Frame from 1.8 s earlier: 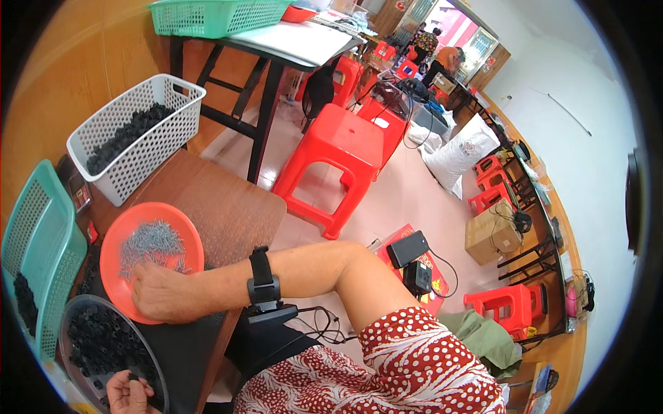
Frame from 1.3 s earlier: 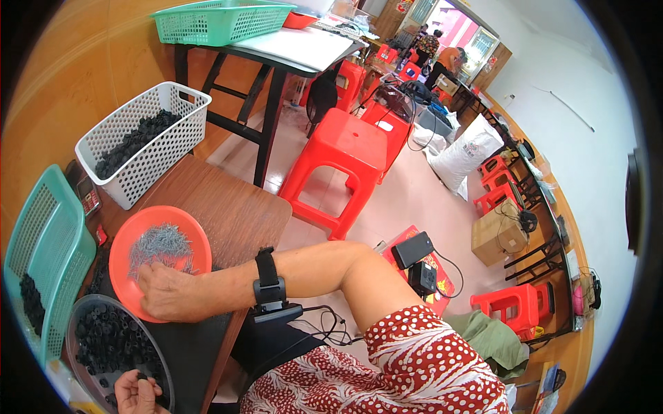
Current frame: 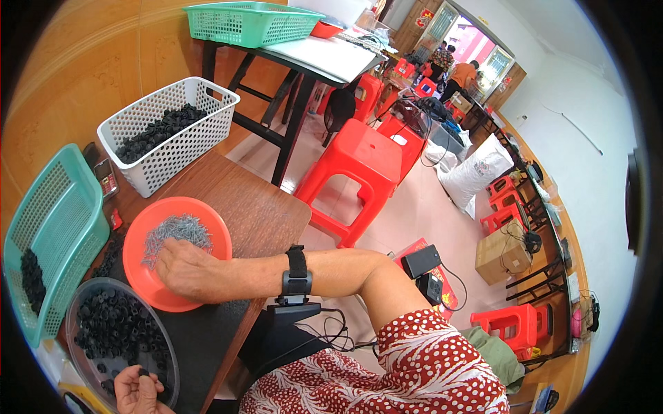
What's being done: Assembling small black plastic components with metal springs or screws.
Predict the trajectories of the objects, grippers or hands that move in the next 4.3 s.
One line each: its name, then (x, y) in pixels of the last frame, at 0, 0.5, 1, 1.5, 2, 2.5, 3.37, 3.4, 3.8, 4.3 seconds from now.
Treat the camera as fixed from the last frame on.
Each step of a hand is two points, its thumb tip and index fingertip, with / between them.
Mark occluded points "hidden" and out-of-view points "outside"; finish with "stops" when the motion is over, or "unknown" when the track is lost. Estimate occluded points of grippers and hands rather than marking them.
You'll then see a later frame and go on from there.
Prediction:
small black plastic cap: (144, 372) (143, 372) (154, 374) (151, 373) (153, 375) (157, 386) (131, 404) (130, 404) (124, 398) (127, 391)
small metal spring: hidden hidden hidden (151, 353) (153, 374) (144, 384) (130, 399) (130, 399) (125, 393) (127, 385)
left hand: (143, 376)/(136, 367) (143, 376)/(135, 367) (155, 379)/(142, 370) (157, 380)/(141, 367) (160, 381)/(142, 369) (166, 390)/(146, 381) (133, 407)/(123, 401) (133, 407)/(122, 401) (128, 401)/(117, 393) (128, 393)/(117, 386)
right hand: (175, 280)/(172, 270) (177, 276)/(174, 265) (184, 266)/(184, 264) (157, 349)/(147, 341) (160, 369)/(150, 364) (167, 385)/(157, 379) (148, 358)/(141, 362) (148, 357)/(141, 361) (145, 392)/(141, 388) (151, 392)/(136, 379)

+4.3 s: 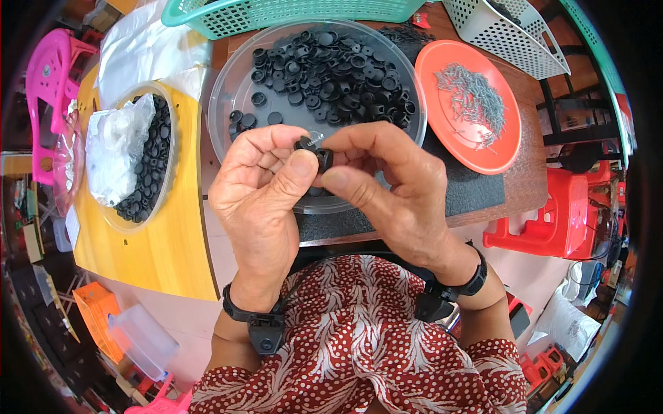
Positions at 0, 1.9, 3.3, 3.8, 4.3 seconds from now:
small black plastic cap: (305, 145) (337, 171) (337, 178) (342, 181) (344, 179)
small metal spring: (316, 140) (348, 167) hidden hidden hidden
black plastic housing: (323, 159) (353, 164) (348, 167) (349, 167) (352, 171)
left hand: (308, 148)/(292, 127) (346, 184)/(322, 157) (354, 190)/(324, 158) (359, 194)/(329, 150) (356, 198)/(335, 153)
right hand: (333, 176)/(334, 146) (364, 176)/(356, 144) (360, 171)/(350, 147) (363, 169)/(357, 151) (367, 172)/(361, 157)

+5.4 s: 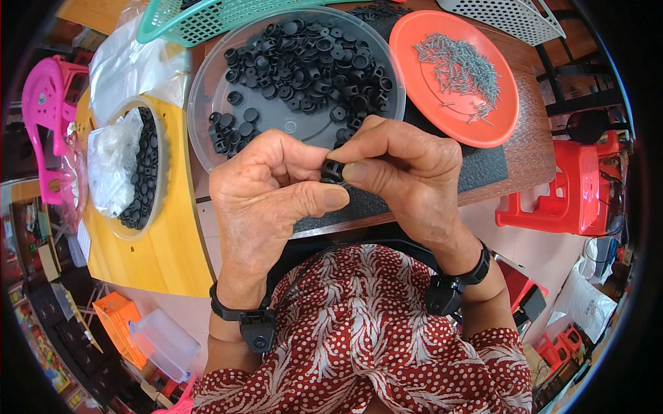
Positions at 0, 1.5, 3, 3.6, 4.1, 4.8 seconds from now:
small black plastic cap: (327, 172) (390, 95) hidden hidden hidden hidden
black plastic housing: (334, 171) (393, 95) hidden hidden hidden hidden
small black plastic cap: hidden hidden hidden (310, 119) (337, 141) (345, 153)
left hand: (348, 189)/(322, 154) (317, 176)/(297, 148) (312, 127)/(306, 108) (307, 136)/(302, 112) (332, 157)/(332, 130) (343, 168)/(332, 139)
right hand: (349, 168)/(343, 156) (404, 100)/(395, 85) outside (449, 77)/(446, 63) (355, 146)/(353, 129) (363, 153)/(360, 143)

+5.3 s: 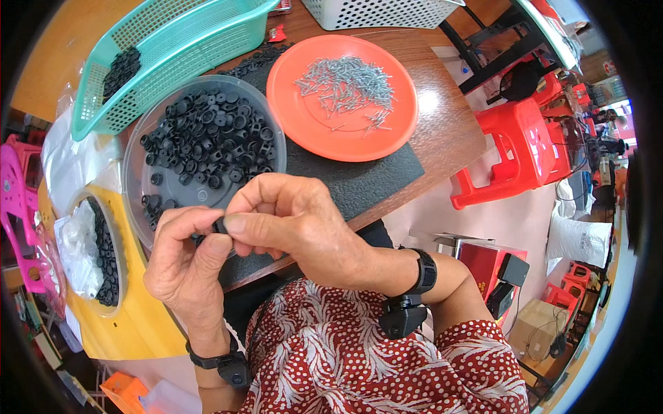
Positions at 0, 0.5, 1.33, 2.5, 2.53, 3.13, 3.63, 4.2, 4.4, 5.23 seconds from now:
small black plastic cap: (221, 225) (205, 215) (206, 217) (220, 225) (220, 226) (203, 221) (171, 217) (185, 211) (182, 210) (191, 215)
small metal spring: hidden hidden hidden (227, 225) (227, 226) (212, 217) (177, 210) (192, 206) (189, 202) (199, 207)
black plastic housing: hidden hidden hidden hidden hidden hidden hidden (205, 222) (201, 220) (218, 206)
left hand: (229, 236)/(210, 214) (206, 223)/(195, 203) (199, 230)/(201, 202) (218, 232)/(213, 210) (218, 232)/(213, 212) (200, 226)/(197, 211) (166, 222)/(165, 208) (181, 216)/(181, 200) (182, 215)/(180, 201) (187, 222)/(183, 205)
right hand: (236, 225)/(237, 223) (355, 116)/(346, 111) (294, 154)/(293, 143) (246, 223)/(236, 214) (246, 222)/(236, 215) (243, 218)/(225, 195) (240, 180)/(225, 178) (209, 215)/(210, 211) (208, 207)/(208, 203) (230, 215)/(215, 193)

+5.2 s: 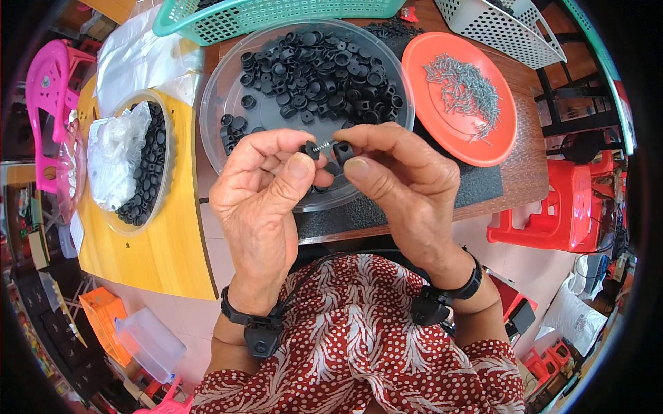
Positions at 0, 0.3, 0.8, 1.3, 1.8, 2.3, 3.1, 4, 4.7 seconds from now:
small black plastic cap: (310, 151) (320, 159) (327, 164) (331, 166) (330, 165) (334, 168) (325, 169) (314, 176) (321, 179)
small metal spring: (324, 146) (333, 155) (341, 159) (342, 160) hidden hidden hidden hidden hidden
black plastic housing: (343, 152) (346, 153) (349, 153) (344, 157) (345, 158) (345, 158) (336, 160) (325, 167) (331, 169)
left hand: (307, 157)/(301, 137) (320, 163)/(308, 142) (330, 170)/(312, 147) (334, 172)/(313, 151) (333, 174)/(313, 153) (340, 177)/(318, 154) (336, 182)/(312, 157) (318, 184)/(291, 161) (333, 190)/(309, 153)
right hand: (352, 167)/(347, 137) (359, 162)/(348, 134) (362, 161)/(347, 135) (356, 166)/(346, 135) (353, 170)/(345, 137) (353, 168)/(345, 135) (352, 169)/(340, 139) (341, 175)/(329, 148) (346, 172)/(338, 150)

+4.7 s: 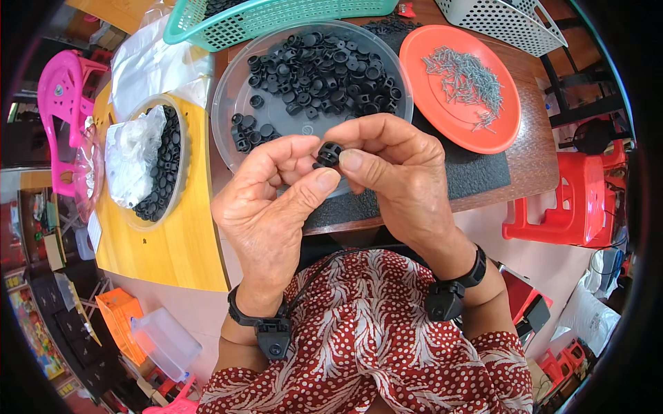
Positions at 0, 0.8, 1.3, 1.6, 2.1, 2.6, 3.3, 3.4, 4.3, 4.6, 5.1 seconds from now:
small black plastic cap: (321, 164) (335, 162) (343, 173) (346, 182) (355, 186) (353, 191) (359, 166) (394, 122) hidden hidden hidden
black plastic housing: (329, 154) (341, 157) (350, 172) (353, 181) (362, 187) (358, 191) (365, 165) (397, 120) hidden hidden hidden
left hand: (332, 173)/(308, 140) (345, 177)/(326, 143) (360, 191)/(340, 156) (362, 198)/(342, 166) (372, 204)/(344, 172) (370, 205)/(343, 178) (367, 195)/(351, 162) (346, 186)/(330, 156) (327, 164)/(325, 137) (311, 136)/(312, 119) (307, 119)/(301, 105)
right hand: (345, 157)/(336, 136) (357, 158)/(352, 143) (362, 173)/(361, 160) (368, 183)/(366, 173) (373, 186)/(377, 183) (372, 190)/(372, 183) (383, 166)/(377, 156) (410, 124)/(404, 115) (510, 17)/(509, 7) (500, 54)/(494, 42) (493, 101)/(489, 88)

